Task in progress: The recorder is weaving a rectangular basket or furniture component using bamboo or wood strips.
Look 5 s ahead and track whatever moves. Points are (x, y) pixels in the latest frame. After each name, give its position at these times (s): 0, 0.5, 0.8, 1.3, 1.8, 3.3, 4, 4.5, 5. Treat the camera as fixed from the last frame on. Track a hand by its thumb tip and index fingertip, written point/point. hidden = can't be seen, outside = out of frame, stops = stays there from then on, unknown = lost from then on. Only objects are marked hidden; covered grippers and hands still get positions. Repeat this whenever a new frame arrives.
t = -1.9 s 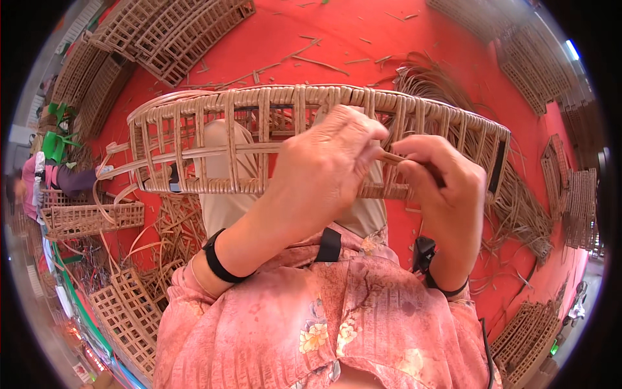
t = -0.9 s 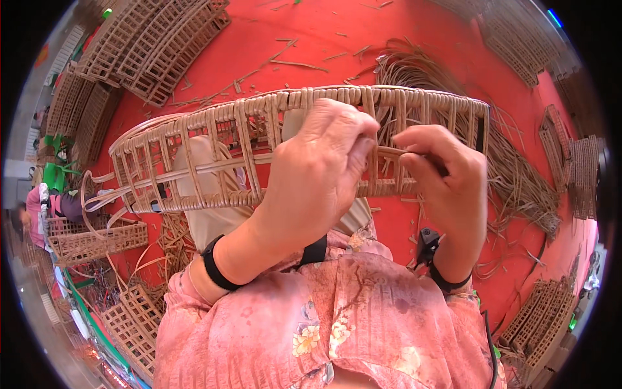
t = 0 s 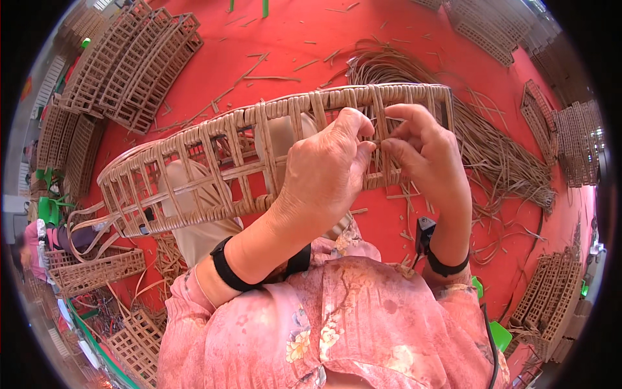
rectangular woven basket frame: (272, 151) (272, 154) (271, 153) (276, 154) (247, 148) (201, 178) (217, 168) (217, 166) (223, 162)
long tan weaving strips: (228, 174) (234, 173) (239, 169) (246, 166) (217, 166) (160, 197) (174, 187) (175, 183) (175, 172)
left hand: (366, 145)/(362, 132) (377, 148)/(376, 136) (428, 150)/(432, 134) (416, 131)/(413, 114) (435, 160)/(430, 129) (70, 234)/(78, 221) (121, 225)/(120, 216) (110, 193)/(111, 190) (115, 190)/(112, 188)
right hand: (389, 140)/(388, 121) (403, 155)/(410, 155) (462, 145)/(464, 148) (436, 131)/(429, 132) (458, 132)/(459, 140) (477, 131)/(471, 133) stops

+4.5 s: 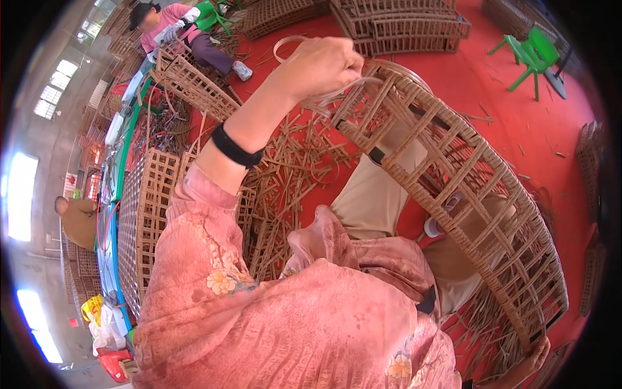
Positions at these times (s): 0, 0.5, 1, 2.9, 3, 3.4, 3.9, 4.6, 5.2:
rectangular woven basket frame: (462, 187) (464, 188) (463, 187) (468, 189) (469, 191) (473, 197) (478, 203) (484, 218) (485, 218)
long tan weaving strips: (416, 148) (422, 141) (425, 136) (440, 169) (442, 172) (456, 189) (465, 197) (425, 173) (454, 195)
left hand: (355, 76)/(353, 73) (367, 82)/(359, 74) (364, 74)/(359, 92) (424, 153)/(426, 128) (433, 172)/(438, 147) (456, 225)/(460, 191) (475, 237)/(489, 199) (493, 275)/(509, 243) (504, 302)/(523, 278)
right hand: (546, 339)/(542, 338) (545, 339)/(541, 337) (546, 340)/(541, 339) (545, 342)/(541, 339) (545, 342)/(541, 339) (544, 340)/(540, 337) (544, 338)/(540, 335) (551, 335)/(548, 332) (558, 333)/(556, 328)

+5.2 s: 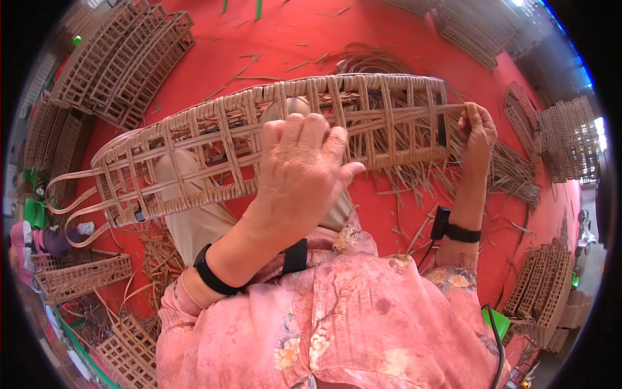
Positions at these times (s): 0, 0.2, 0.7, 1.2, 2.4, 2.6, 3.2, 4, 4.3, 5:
rectangular woven basket frame: (267, 141) (271, 137) (280, 138) (258, 144) (273, 116) (227, 143) (224, 146) (225, 143) (167, 130) (183, 79)
long tan weaving strips: (248, 151) (257, 149) (268, 150) (247, 157) (246, 131) (203, 159) (209, 154) (220, 151) (177, 131) (183, 79)
left hand: (356, 169)/(343, 133) (377, 162)/(371, 122) (380, 161)/(382, 122) (379, 161)/(377, 126) (108, 189)/(98, 183) (90, 194)/(90, 190) (85, 221)/(92, 206) (149, 230)/(125, 205) (136, 192)/(123, 170) (133, 145)/(122, 132)
right hand: (473, 104)/(466, 105) (476, 98)/(471, 98) (456, 100)/(455, 111) (457, 116)/(449, 112) (482, 114)/(476, 104) (484, 118)/(478, 108) (478, 139)/(468, 121) (473, 144)/(473, 142) (191, 191)/(167, 164) (145, 140)/(130, 123)

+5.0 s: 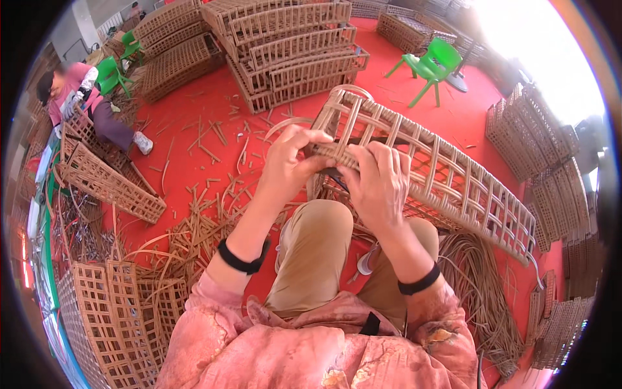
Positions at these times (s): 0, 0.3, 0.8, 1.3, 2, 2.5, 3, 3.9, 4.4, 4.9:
rectangular woven basket frame: (432, 170) (423, 176) (418, 179) (417, 193) (428, 188) (428, 191) (394, 179) (392, 181) (397, 184) (401, 183)
long tan weaving strips: (432, 170) (423, 178) (418, 184) (423, 200) (428, 192) (428, 191) (394, 179) (398, 185) (401, 188) (406, 187)
left hand: (330, 161)/(327, 138) (336, 180)/(329, 154) (334, 199)/(321, 173) (332, 221)/(312, 196) (313, 200)/(313, 175) (314, 202)/(319, 177) (321, 207)/(319, 175) stops
right hand: (346, 170)/(354, 145) (340, 179)/(352, 154) (339, 199)/(344, 176) (347, 220)/(352, 204) (344, 206)/(354, 188) (348, 201)/(353, 188) (342, 211)/(347, 191) (342, 214)/(344, 196) (346, 215)/(345, 200) (346, 215)/(346, 201)

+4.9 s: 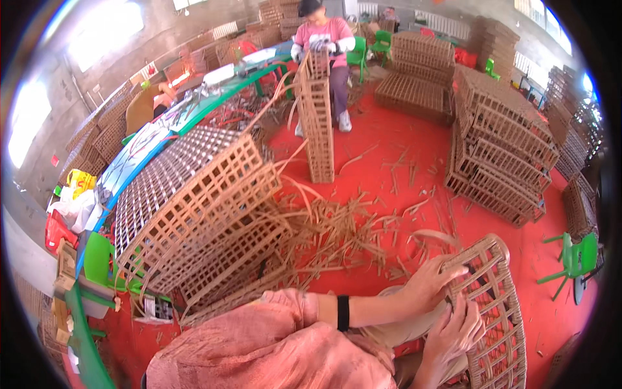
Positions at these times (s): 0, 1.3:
rectangular woven basket frame: (496, 316) (470, 338)
long tan weaving strips: (496, 321) (468, 341)
left hand: (444, 290)/(465, 267) (410, 281)/(418, 280)
right hand: (454, 306)/(462, 297) (420, 309)/(425, 301)

